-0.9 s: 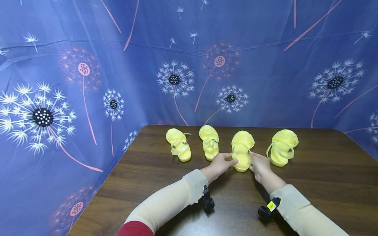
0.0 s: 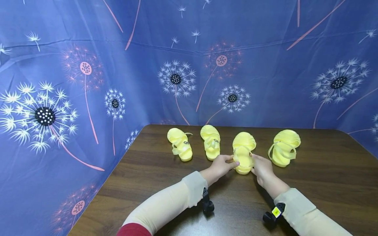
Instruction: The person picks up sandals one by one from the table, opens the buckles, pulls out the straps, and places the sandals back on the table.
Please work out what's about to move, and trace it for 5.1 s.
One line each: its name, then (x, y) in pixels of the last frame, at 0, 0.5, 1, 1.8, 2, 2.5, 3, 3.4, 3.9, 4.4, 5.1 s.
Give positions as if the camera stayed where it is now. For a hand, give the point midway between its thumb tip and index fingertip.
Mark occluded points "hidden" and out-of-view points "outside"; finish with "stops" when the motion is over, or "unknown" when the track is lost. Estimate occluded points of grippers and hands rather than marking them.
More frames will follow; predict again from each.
yellow sandal: (243, 153) (244, 154) (244, 155) (244, 158) (244, 158) (244, 160) (244, 162) stops
left hand: (241, 161) (241, 163) (241, 164) (242, 167) (242, 168) (242, 170) (243, 173) (243, 175) (243, 175) (242, 169) (240, 167)
right hand: (258, 156) (258, 158) (258, 159) (258, 163) (259, 163) (260, 164) (260, 167) (260, 169) (260, 169) (260, 164) (240, 153)

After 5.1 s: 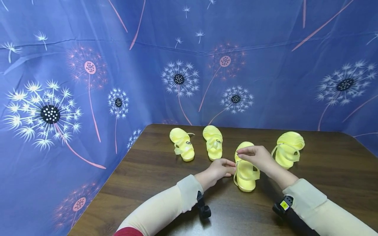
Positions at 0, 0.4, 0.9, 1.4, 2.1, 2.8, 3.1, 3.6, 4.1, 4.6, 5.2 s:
right hand: (242, 155) (239, 163) (242, 167) stops

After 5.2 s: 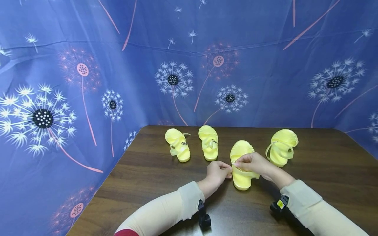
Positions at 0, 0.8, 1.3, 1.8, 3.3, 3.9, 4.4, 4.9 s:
left hand: (236, 171) (236, 170) (236, 170) (237, 166) (236, 167) (238, 162) (240, 159) (242, 156)

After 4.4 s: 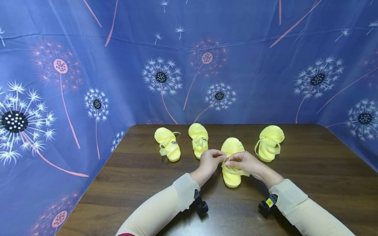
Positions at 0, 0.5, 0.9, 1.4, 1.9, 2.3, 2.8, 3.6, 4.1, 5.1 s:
left hand: (231, 157) (232, 153) (232, 152) (230, 149) (229, 158) stops
right hand: (230, 165) (230, 165) (229, 165) (228, 163) (230, 161) (230, 157) (231, 158) stops

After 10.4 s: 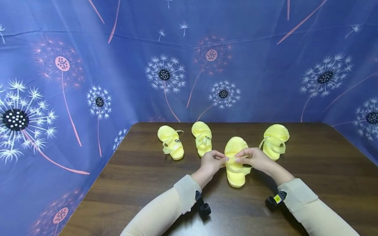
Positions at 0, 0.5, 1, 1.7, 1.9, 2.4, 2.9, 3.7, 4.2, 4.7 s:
left hand: (232, 160) (232, 159) (232, 159) (229, 160) (230, 160) (230, 160) (231, 161) (233, 170) (234, 169) (234, 167)
right hand: (240, 160) (248, 159) (248, 162) (253, 162) (254, 160) (257, 154) (252, 164) (248, 172) (247, 170) (245, 168)

